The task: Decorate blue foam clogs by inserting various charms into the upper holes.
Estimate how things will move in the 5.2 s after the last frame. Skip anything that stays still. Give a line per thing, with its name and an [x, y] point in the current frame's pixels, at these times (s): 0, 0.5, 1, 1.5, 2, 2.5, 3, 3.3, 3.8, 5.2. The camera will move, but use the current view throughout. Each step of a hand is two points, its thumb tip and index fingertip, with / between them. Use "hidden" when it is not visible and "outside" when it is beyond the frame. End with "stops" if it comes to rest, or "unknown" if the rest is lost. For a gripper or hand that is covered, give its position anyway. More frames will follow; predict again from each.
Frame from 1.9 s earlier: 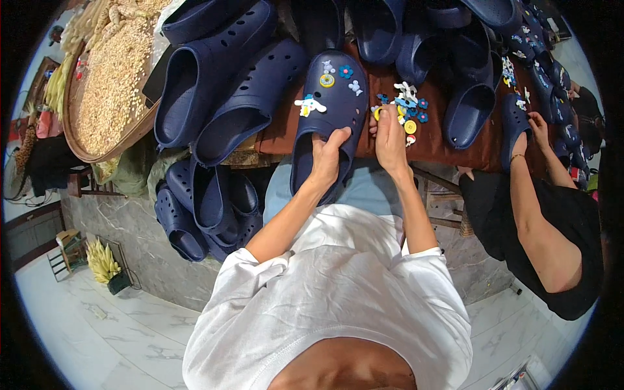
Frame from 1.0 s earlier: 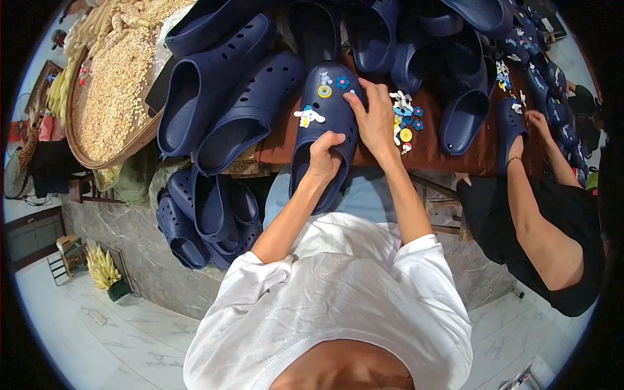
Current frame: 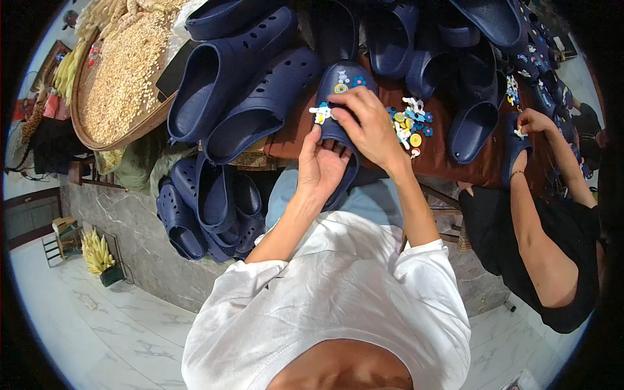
white puppy charm: [322, 113] [328, 120] [387, 120] hidden hidden hidden hidden hidden hidden hidden
yellow ring charm: [340, 89] [340, 89] [340, 89] [340, 89] [340, 89] [334, 95] [339, 94] [354, 99] [378, 114] hidden
blue flower charm: [359, 82] [359, 82] [359, 82] [359, 82] [359, 82] [359, 82] [359, 82] [359, 82] [359, 82] [370, 101]
left hand: [313, 125]/[328, 117] [324, 142]/[330, 132] [324, 140]/[333, 129] [327, 142]/[336, 128] [330, 142]/[337, 120] [327, 137]/[332, 115] [338, 139]/[339, 111] [350, 143]/[352, 129] [333, 141]/[343, 118] [333, 131]/[348, 112]
right hand: [338, 112]/[337, 102] [327, 130]/[335, 113] [380, 123]/[387, 115] [352, 109]/[379, 107] [331, 108]/[363, 107] [323, 95]/[348, 95] [325, 93]/[352, 97] [345, 94]/[364, 103] [380, 115]/[382, 114] [361, 103]/[370, 98]

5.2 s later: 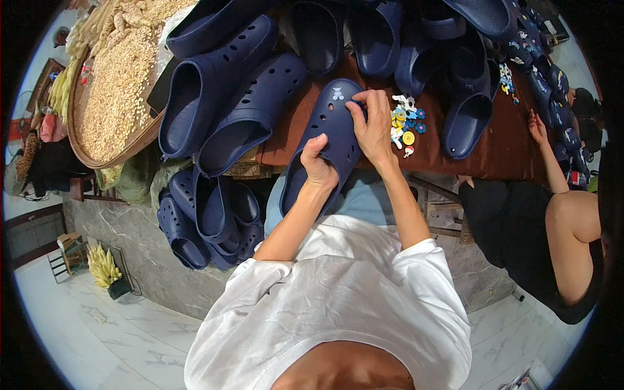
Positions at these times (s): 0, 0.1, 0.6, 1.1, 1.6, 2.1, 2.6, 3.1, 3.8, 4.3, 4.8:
navy foam clog: [325, 141] [324, 142] [326, 141] [324, 154] [325, 155] [330, 152] [328, 150] [324, 147] [321, 66] [323, 57] [320, 72]
blue flower charm: [358, 103] [359, 111] [384, 101] hidden hidden hidden hidden hidden [375, 96] stops
pale blue bear charm: [337, 94] [337, 94] [337, 94] [349, 109] [359, 111] [410, 114] hidden hidden hidden hidden hidden
left hand: [322, 137]/[337, 115] [321, 134]/[336, 114] [326, 144]/[335, 119] [318, 148]/[336, 125] [321, 151]/[339, 125] [318, 145]/[333, 135] [317, 141]/[327, 133] [334, 162]/[320, 141] [333, 65]/[334, 57] [346, 80]/[328, 61] [349, 130]/[348, 98]
right hand: [349, 105]/[358, 100] [349, 110]/[358, 105] [381, 103]/[388, 93] [342, 114]/[349, 101] [345, 115]/[352, 112] [405, 117]/[410, 109] [370, 98]/[376, 84] [377, 100]/[375, 90] [356, 127]/[364, 104] [352, 129]/[356, 112] [382, 39]/[384, 26]

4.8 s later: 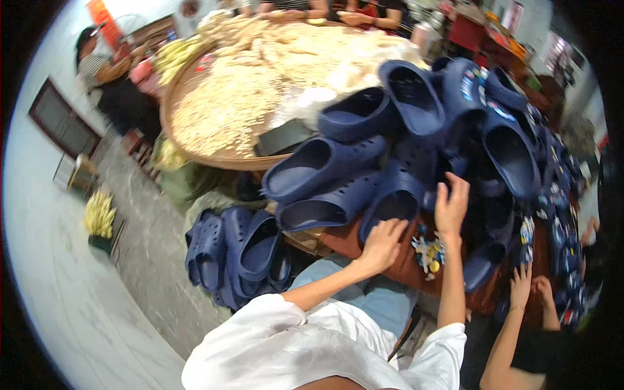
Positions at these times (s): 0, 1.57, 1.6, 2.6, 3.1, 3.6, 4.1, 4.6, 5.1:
navy foam clog: [400, 185] [400, 185] [400, 185] [400, 185] [400, 185] [400, 185] [400, 185] [400, 185] [392, 203]
navy foam clog: [462, 105] [452, 179] [453, 186] [392, 267] [392, 276] [393, 273] [409, 263] stops
left hand: [395, 244]/[405, 220] [390, 236]/[400, 216] [390, 236]/[399, 216] [347, 288]/[356, 257] [347, 299]/[357, 269] [352, 296]/[362, 267] [373, 285]/[379, 258] [378, 235]/[381, 215] [382, 189]/[389, 171]
right hand: [444, 184]/[449, 174] [435, 232]/[440, 228] [432, 240]/[438, 236] [422, 269]/[429, 259] [419, 247]/[423, 233] [422, 242]/[424, 226] [414, 287]/[429, 272] [406, 277]/[424, 267] [412, 267]/[425, 255]

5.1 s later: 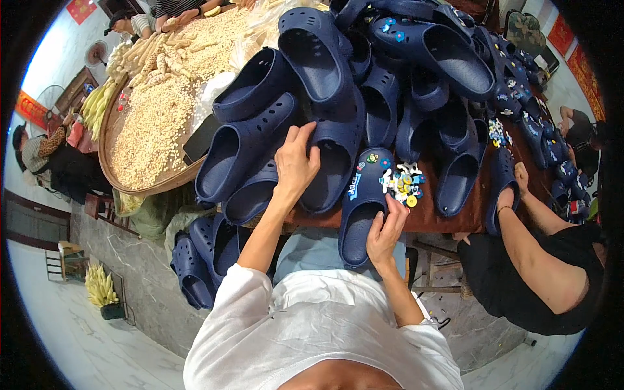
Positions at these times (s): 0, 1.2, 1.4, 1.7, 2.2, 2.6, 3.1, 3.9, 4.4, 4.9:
navy foam clog: [330, 156] [299, 40] [311, 23] [336, 15] [361, 48] [373, 58] [379, 58] [376, 78] stops
navy foam clog: [366, 207] [349, 201] [348, 202] [348, 199] [347, 202] [348, 199] [349, 201] [345, 195] [332, 202] [335, 204]
white puppy charm: [386, 180] [386, 180] [386, 180] [386, 180] [386, 180] [386, 180] [386, 180] [386, 180] [386, 180] [352, 165]
left hand: [313, 146]/[313, 125] [263, 15]/[261, 10] outside outside outside [348, 4]/outside [364, 23]/outside [361, 218]/[362, 201] [337, 192]/[347, 193] [344, 197]/[346, 192]
right hand: [380, 213]/[389, 196] [363, 204]/[374, 185] [367, 211]/[375, 193] [366, 210]/[372, 194] [366, 210]/[373, 196] [367, 208]/[374, 193] [367, 209]/[374, 196] [356, 216]/[370, 197] [358, 189]/[368, 186] [352, 184]/[364, 183]

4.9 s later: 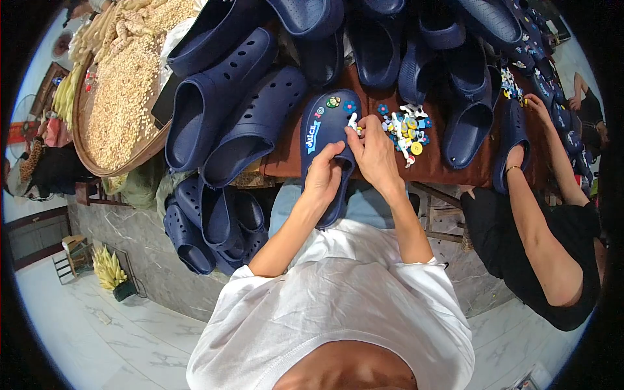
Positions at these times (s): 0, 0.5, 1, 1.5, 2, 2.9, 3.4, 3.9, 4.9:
white puppy charm: [354, 124] [380, 125] hidden hidden hidden hidden hidden hidden hidden
blue flower charm: [350, 106] [350, 106] [357, 110] [365, 115] [368, 136] hidden hidden hidden hidden
green cartoon charm: [333, 101] [333, 101] [333, 101] [333, 101] [333, 101] [349, 123] [360, 129] [388, 137] hidden
left hand: [339, 145]/[341, 138] [342, 142]/[345, 136] [344, 147]/[348, 146] [347, 154]/[354, 145] [347, 153]/[354, 149] [342, 172]/[347, 155] [343, 173]/[348, 158] [342, 162]/[348, 144] [339, 171]/[344, 142]
right hand: [348, 130]/[362, 127] [386, 130]/[386, 126] [362, 119]/[368, 100] [352, 118]/[366, 112] [356, 128]/[368, 129] [348, 131]/[354, 117] [350, 126]/[360, 123] [370, 129]/[381, 130] [335, 130]/[338, 124]

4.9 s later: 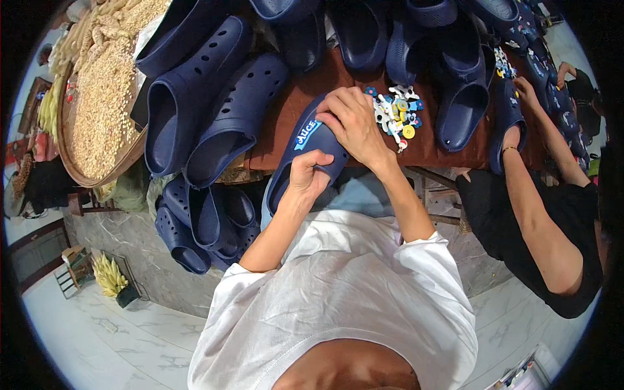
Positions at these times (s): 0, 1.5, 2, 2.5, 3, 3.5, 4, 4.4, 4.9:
navy foam clog: [310, 151] [315, 147] [314, 146] [322, 146] [314, 90] [309, 80] [316, 82] stops
blue Alice banner charm: [307, 134] [294, 146] [304, 136] [403, 106] hidden hidden hidden hidden hidden
left hand: [328, 160]/[332, 129] [312, 146]/[312, 136] [311, 140]/[317, 132] [325, 153]/[322, 140] [316, 98]/[321, 90] [342, 89]/[331, 90] [336, 114]/[332, 96] [332, 119]/[331, 98] [332, 120]/[331, 98]
right hand: [321, 117]/[325, 110] [312, 137]/[307, 130] [329, 128]/[328, 126] [397, 109]/[398, 102] [358, 130]/[361, 115] [324, 135]/[333, 104] [419, 40]/[416, 31] unknown

